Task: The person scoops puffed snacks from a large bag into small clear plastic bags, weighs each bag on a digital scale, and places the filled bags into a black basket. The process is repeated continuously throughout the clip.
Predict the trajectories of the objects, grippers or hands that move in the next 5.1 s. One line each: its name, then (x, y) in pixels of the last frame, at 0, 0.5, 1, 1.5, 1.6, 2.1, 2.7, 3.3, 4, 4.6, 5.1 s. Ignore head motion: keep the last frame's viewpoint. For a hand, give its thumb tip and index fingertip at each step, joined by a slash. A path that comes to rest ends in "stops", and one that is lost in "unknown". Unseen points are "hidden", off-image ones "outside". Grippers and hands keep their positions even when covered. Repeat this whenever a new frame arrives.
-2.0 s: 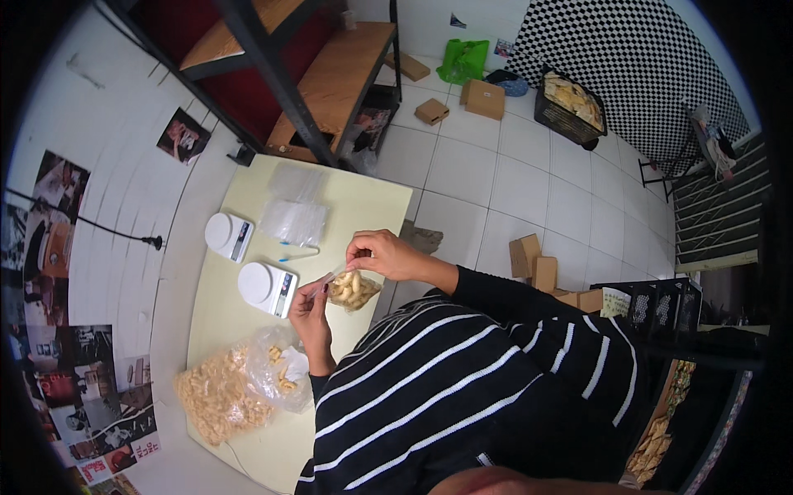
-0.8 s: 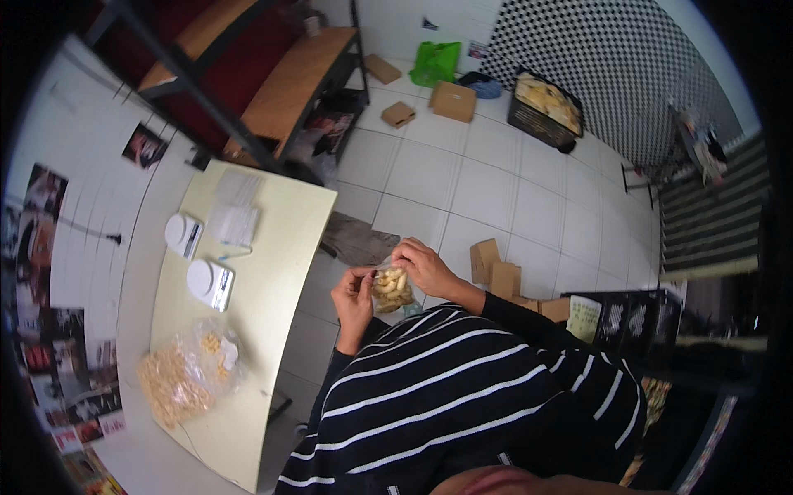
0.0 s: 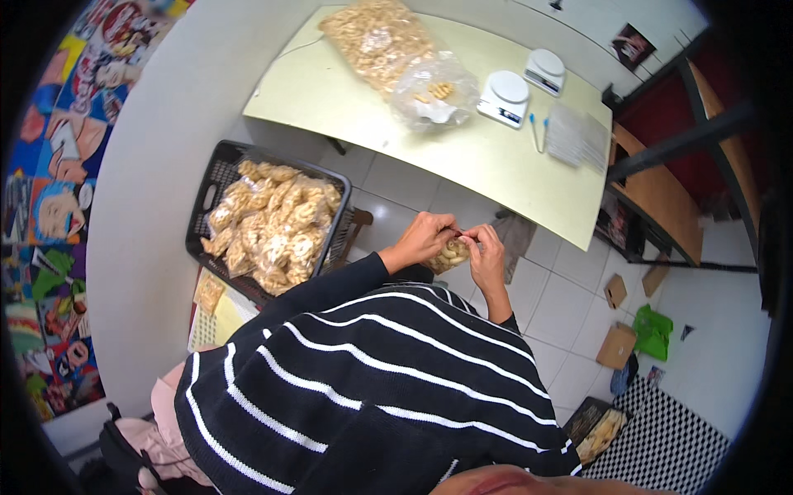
small clear snack bag: (449, 254) (393, 241) (297, 191) hidden hidden hidden hidden hidden hidden hidden hidden
small clear snack bag: hidden hidden hidden hidden hidden (567, 129) (562, 131) (491, 123) (462, 134) (446, 159) (415, 148)
left hand: (455, 232)/(455, 229) (386, 210)/(388, 208) (307, 202)/(297, 184) (378, 148)/(367, 130) (382, 141)/(372, 123) (392, 137)/(382, 118) (416, 128)/(410, 113) (484, 129)/(482, 122) (463, 132)/(463, 133) (462, 179)/(459, 146) (440, 152)/(417, 131)
right hand: (463, 238)/(467, 236) (427, 228)/(429, 215) (487, 233)/(487, 225) (541, 176)/(544, 168) (551, 166)/(554, 158) (558, 144)/(564, 134) (571, 122)/(574, 119) (509, 113)/(503, 108) (487, 125)/(484, 112) (465, 157)/(465, 152) (445, 175)/(428, 133)

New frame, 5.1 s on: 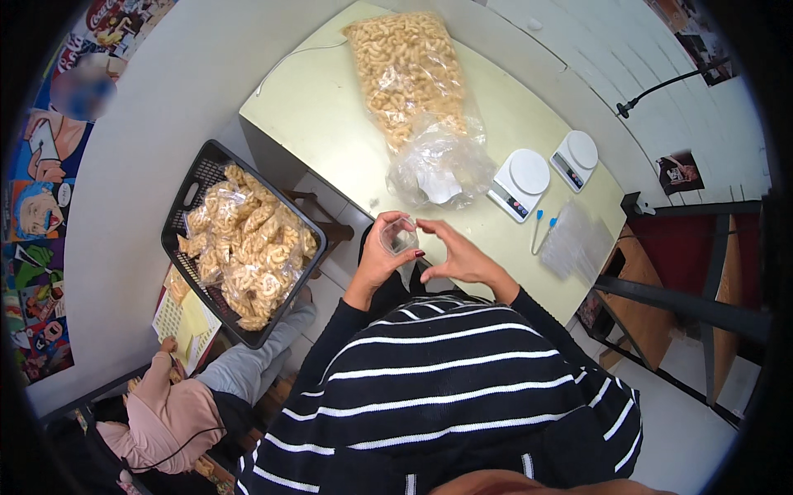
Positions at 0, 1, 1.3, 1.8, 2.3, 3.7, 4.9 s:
small clear snack bag: (400, 236) (387, 218) (368, 228) (366, 188) (375, 184) (408, 220) (442, 215)
clear plastic scoop: hidden hidden hidden hidden hidden (453, 193) (475, 201)
left hand: (423, 255)/(408, 219) (410, 225)/(391, 202) (387, 230)/(370, 209) (379, 192)/(366, 171) (389, 187)/(380, 168) (430, 238)/(406, 198) (467, 233)/(450, 193)
right hand: (421, 278)/(420, 221) (437, 178)/(434, 170) (431, 173)/(434, 167) (445, 183)/(454, 174) (436, 184)/(442, 176) (478, 203)/(472, 201) (498, 213)/(499, 204)

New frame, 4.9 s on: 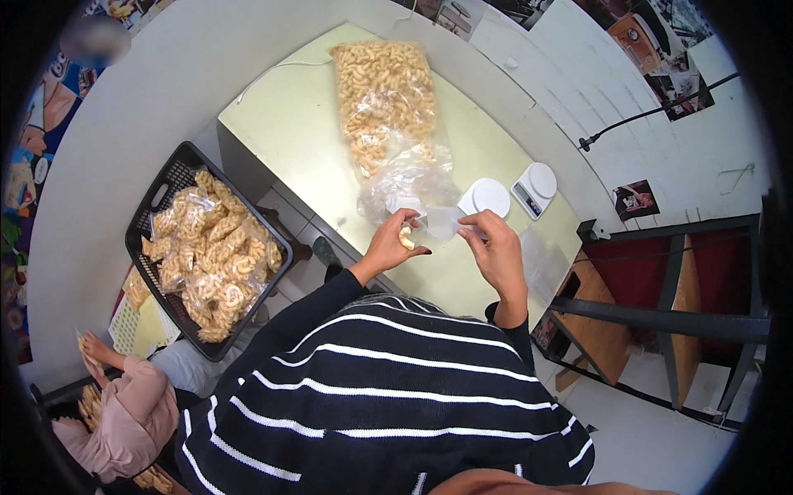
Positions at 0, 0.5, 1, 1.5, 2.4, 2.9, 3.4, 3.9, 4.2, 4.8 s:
small clear snack bag: (408, 236) (421, 232) (419, 238) (427, 235) (361, 240) (358, 226) (360, 222) (400, 242) (409, 233) (417, 237)
clear plastic scoop: (444, 222) (451, 236) (450, 244) (455, 233) hidden hidden (420, 200) (427, 209) (446, 217) (443, 231)
left hand: (432, 253)/(417, 216) (430, 257)/(418, 223) (422, 262)/(415, 226) (439, 259)/(432, 217) (375, 257)/(363, 222) (370, 248)/(365, 210) (376, 244)/(359, 208) (414, 260)/(398, 222) (421, 251)/(406, 215) (433, 258)/(421, 220)
right hand: (464, 233)/(466, 225) (472, 249)/(470, 244) (468, 253)/(464, 248) (476, 257)/(476, 247) (413, 216)/(418, 202) (394, 194)/(397, 174) (413, 209)/(410, 204) (453, 227)/(448, 216) (482, 229)/(471, 222) (472, 231)/(466, 226)

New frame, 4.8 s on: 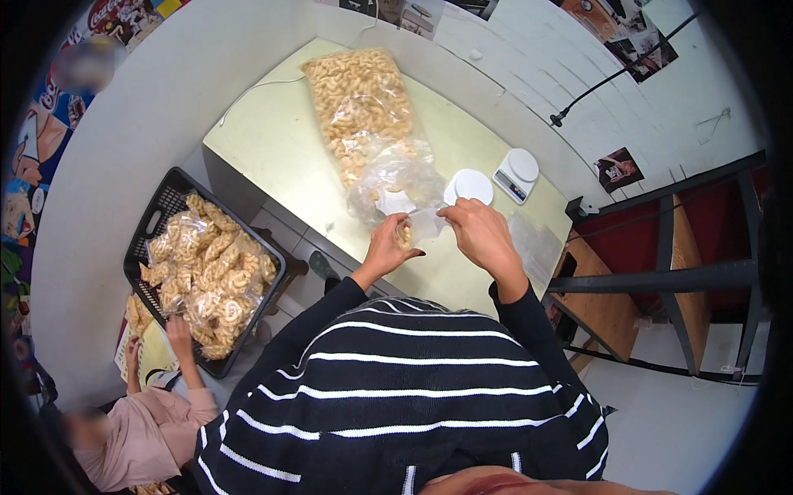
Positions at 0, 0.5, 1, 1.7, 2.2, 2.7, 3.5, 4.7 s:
small clear snack bag: (404, 234) (364, 245) (354, 240) (355, 238) (392, 241) (420, 237) (410, 225) (403, 222)
clear plastic scoop: (426, 222) hidden hidden (395, 202) (427, 219) (442, 228) (435, 217) hidden
left hand: (423, 253)/(406, 217) (385, 259)/(364, 228) (372, 253)/(356, 221) (376, 253)/(357, 222) (409, 257)/(391, 224) (431, 254)/(420, 218) (427, 245)/(406, 206) (420, 243)/(401, 207)
right hand: (455, 217)/(448, 214) (417, 212)/(418, 201) (397, 200)/(397, 194) (403, 211)/(399, 209) (457, 226)/(448, 223) (469, 220)/(464, 220) (459, 215)/(455, 214) (425, 215)/(428, 213)

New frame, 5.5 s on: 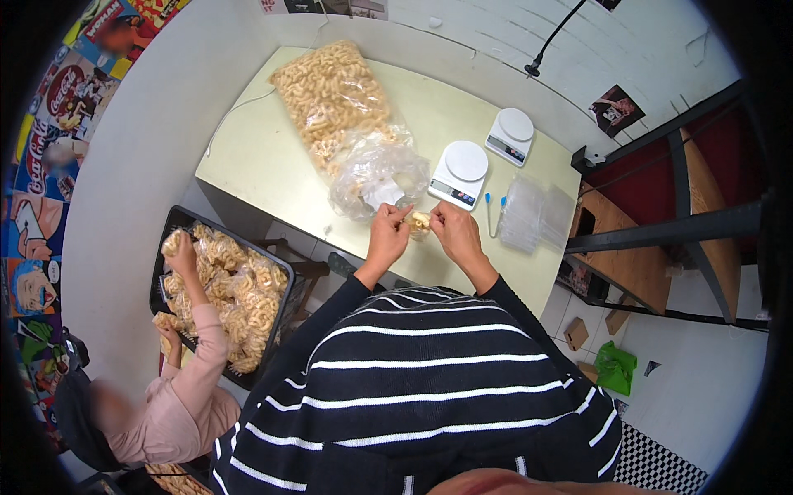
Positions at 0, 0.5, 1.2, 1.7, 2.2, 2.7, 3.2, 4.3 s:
small clear snack bag: (419, 225) (411, 233) (451, 224) (450, 229) (445, 239) (399, 247) (393, 260) (362, 257)
left hand: (404, 223)/(412, 203) (399, 222)/(410, 206) (391, 223)/(396, 213) (384, 236)/(387, 226) (384, 240)/(388, 229) (410, 249)/(402, 214) (406, 256)/(408, 239) (378, 267)/(375, 228)
right hand: (435, 218)/(439, 216) (425, 231)/(431, 219) (461, 215)/(470, 215) (470, 204)/(472, 212) (456, 210)/(465, 217) (402, 231)/(412, 228) (404, 245)/(407, 238) (392, 211)/(388, 203)

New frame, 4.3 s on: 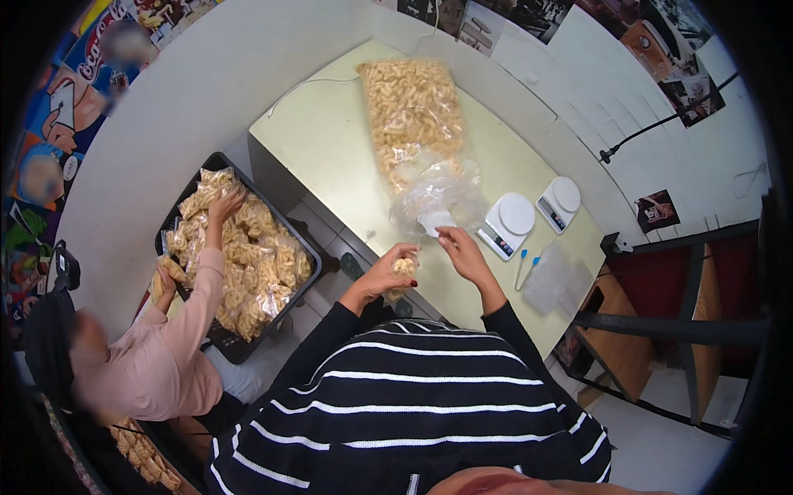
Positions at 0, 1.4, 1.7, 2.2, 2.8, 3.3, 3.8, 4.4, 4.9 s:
small clear snack bag: (401, 272) (380, 228) (370, 236) (410, 259) (430, 251) (424, 247) (429, 267) (448, 281) (471, 268)
clear plastic scoop: hidden hidden (438, 224) (457, 238) (464, 246) (460, 225) hidden hidden hidden
left hand: (416, 287)/(421, 249) (396, 234)/(389, 209) (389, 244)/(379, 217) (429, 278)/(412, 241) (451, 268)/(434, 230) (442, 265)/(426, 232) (437, 255)/(443, 237) (457, 265)/(463, 259) (432, 254)/(438, 241)
right hand: (441, 238)/(438, 229) (436, 225)/(434, 218) (446, 229)/(443, 225) (486, 252)/(480, 247) (499, 250)/(493, 245) (485, 231)/(482, 223) (453, 252)/(456, 244) (467, 265)/(472, 261) (500, 255)/(496, 256)

